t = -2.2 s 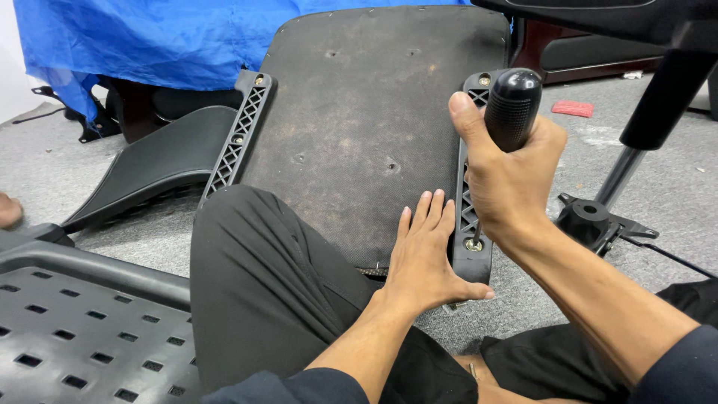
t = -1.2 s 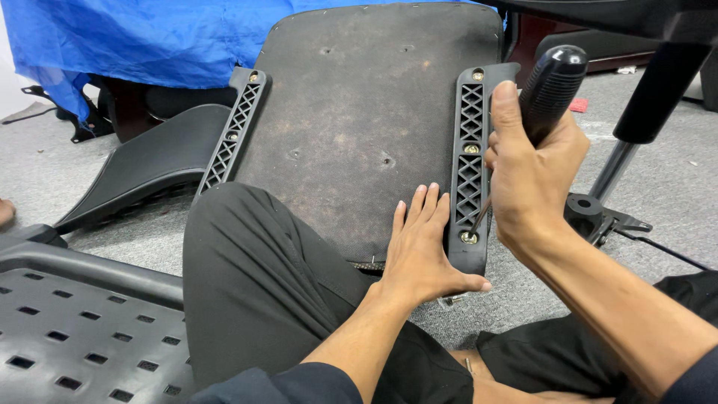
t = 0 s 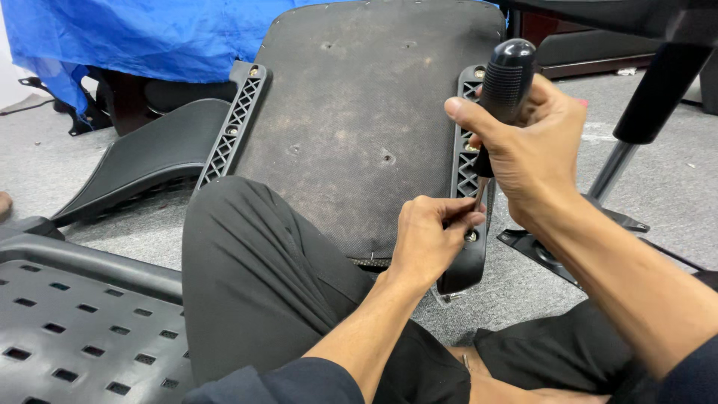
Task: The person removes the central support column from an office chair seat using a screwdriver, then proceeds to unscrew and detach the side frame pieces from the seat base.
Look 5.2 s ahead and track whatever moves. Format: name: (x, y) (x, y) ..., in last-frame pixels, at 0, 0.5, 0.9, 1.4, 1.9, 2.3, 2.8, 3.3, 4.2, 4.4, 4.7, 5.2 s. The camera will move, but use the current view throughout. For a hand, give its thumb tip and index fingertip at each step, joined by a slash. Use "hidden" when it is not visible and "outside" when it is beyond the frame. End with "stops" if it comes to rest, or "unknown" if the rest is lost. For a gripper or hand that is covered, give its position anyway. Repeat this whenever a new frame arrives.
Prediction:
black-handled screwdriver: (497, 121) (508, 127) (500, 129) (480, 125) (495, 133) (485, 134) (466, 125) (500, 135) (500, 144) (489, 142) (482, 138) (477, 137)
left hand: (479, 215)/(480, 201) (487, 221)/(478, 207) (482, 221)/(485, 210) (460, 220)/(470, 215) (479, 219)/(478, 210) (478, 222)/(478, 215) (476, 220)/(476, 212) (478, 230)/(479, 207) (477, 228)/(482, 215) (479, 228)/(481, 211) (479, 228)/(477, 214) (473, 228)/(479, 215)
right hand: (454, 104)/(478, 101) (459, 111)/(489, 139) (459, 145)/(507, 146) (438, 140)/(452, 156) (450, 139)/(487, 164) (451, 163)/(493, 168) (441, 139)/(446, 136) (453, 142)/(489, 165) (444, 121)/(472, 135) (439, 118)/(458, 147) (429, 147)/(463, 152) (440, 158)/(473, 156)

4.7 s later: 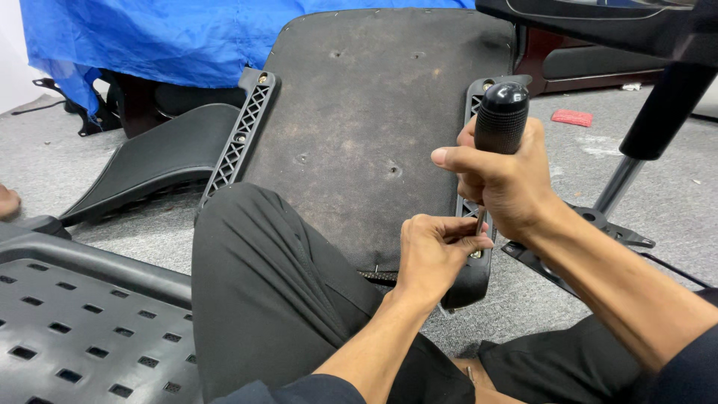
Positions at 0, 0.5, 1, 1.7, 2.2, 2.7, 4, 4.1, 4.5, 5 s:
black-handled screwdriver: (496, 149) (491, 147) (501, 157) (501, 149) (493, 145) (503, 150) (493, 142) (503, 141) (512, 162) (494, 174)
right hand: (441, 157)/(476, 163) (453, 168)/(486, 167) (439, 159)/(467, 139) (449, 169)/(492, 168) (446, 140)/(460, 138) (447, 127)/(468, 146) (457, 124)/(461, 110) (458, 121)/(474, 103) (456, 159)/(491, 174) (451, 190)/(462, 192)

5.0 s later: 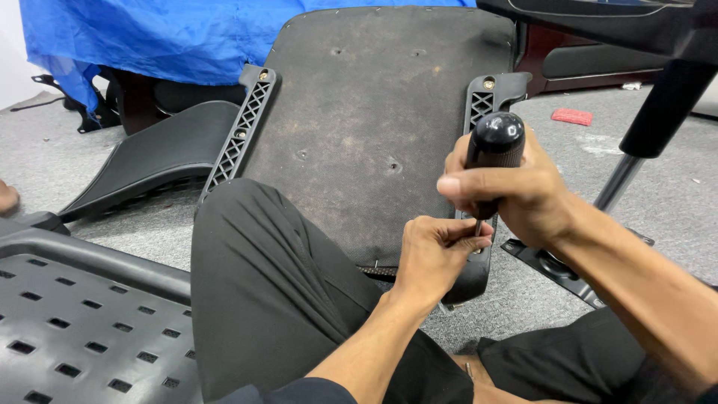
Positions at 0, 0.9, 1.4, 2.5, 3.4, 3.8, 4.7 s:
black-handled screwdriver: (491, 171) (529, 163) (545, 155) (482, 170) (509, 171) (538, 180) (522, 179)
left hand: (484, 235)/(487, 228) (480, 255)/(478, 221) (480, 259)/(476, 216) (489, 236)/(484, 224) (487, 236)/(491, 218) (487, 238)/(486, 221) (492, 247)/(486, 217)
right hand: (449, 187)/(459, 188) (469, 152)/(505, 171) (483, 147)/(535, 173) (448, 180)/(473, 164) (484, 204)/(472, 156) (472, 205)/(501, 171) (486, 226)/(472, 194)

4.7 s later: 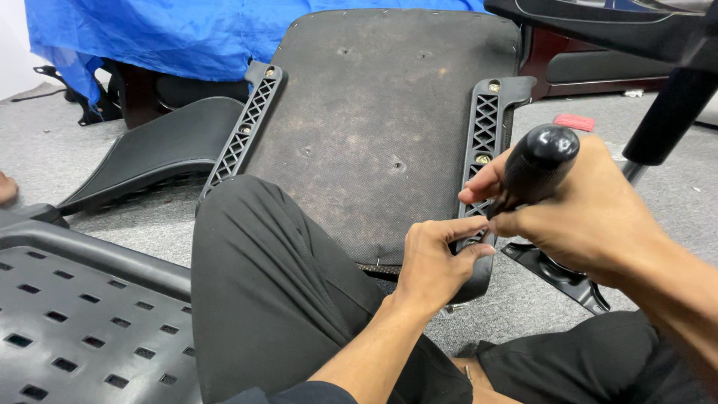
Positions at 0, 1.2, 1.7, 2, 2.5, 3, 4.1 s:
black-handled screwdriver: (524, 182) (514, 177) (527, 188) (528, 180) (517, 170) (531, 186) (543, 180)
left hand: (492, 249)/(487, 219) (496, 242)/(486, 229) (495, 244)/(494, 230) (497, 240)/(493, 228) (493, 241)/(487, 227) (502, 246)/(496, 226) (509, 245)/(496, 218)
right hand: (487, 228)/(474, 196) (492, 212)/(501, 183) (497, 213)/(491, 201) (477, 215)/(480, 172) (496, 208)/(508, 192) (503, 222)/(496, 208) (506, 212)/(508, 191)

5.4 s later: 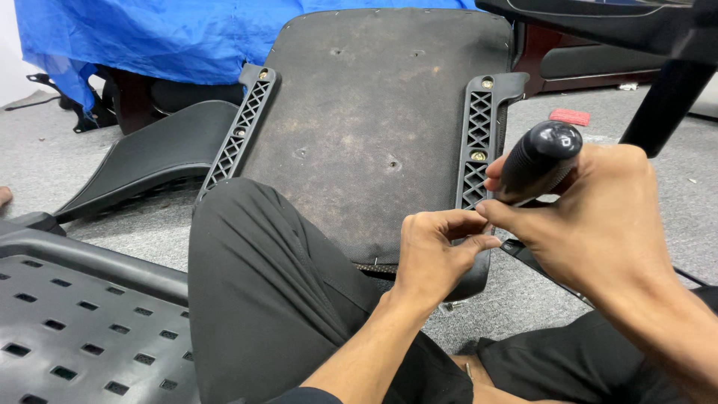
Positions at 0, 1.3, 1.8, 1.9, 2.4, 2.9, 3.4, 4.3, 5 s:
black-handled screwdriver: (528, 176) (528, 178) (528, 189) (527, 188) (532, 170) (536, 180) (527, 183) (535, 181) (544, 184)
right hand: (489, 205)/(499, 180) (482, 208)/(497, 192) (491, 234)/(474, 205) (496, 235)/(478, 207) (481, 218)/(509, 194) (483, 221)/(479, 196) (488, 235)/(478, 199) (503, 220)/(494, 198) (506, 233)/(486, 197)

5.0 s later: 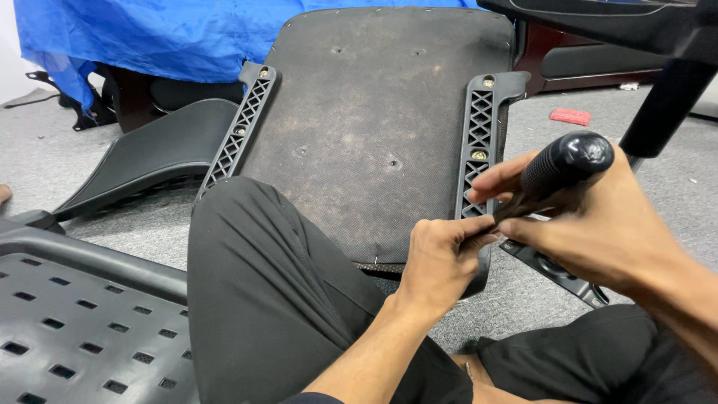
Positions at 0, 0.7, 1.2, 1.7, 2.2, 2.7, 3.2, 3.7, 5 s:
black-handled screwdriver: (545, 182) (537, 167) (541, 174) (535, 171) (529, 166) (528, 180) (543, 164) stops
left hand: (492, 235)/(497, 217) (497, 236)/(491, 218) (492, 239)/(492, 216) (491, 234)/(491, 222) (503, 239)/(489, 208) (496, 233)/(489, 228) (500, 234)/(495, 216) (509, 241)/(494, 212) (502, 250)/(490, 217)
right hand: (507, 231)/(487, 195) (499, 203)/(507, 181) (503, 221)/(496, 198) (471, 204)/(513, 185) (493, 206)/(506, 179) (499, 222)/(490, 199) (484, 202)/(522, 189) (501, 219)/(502, 193) (500, 216)/(501, 185)

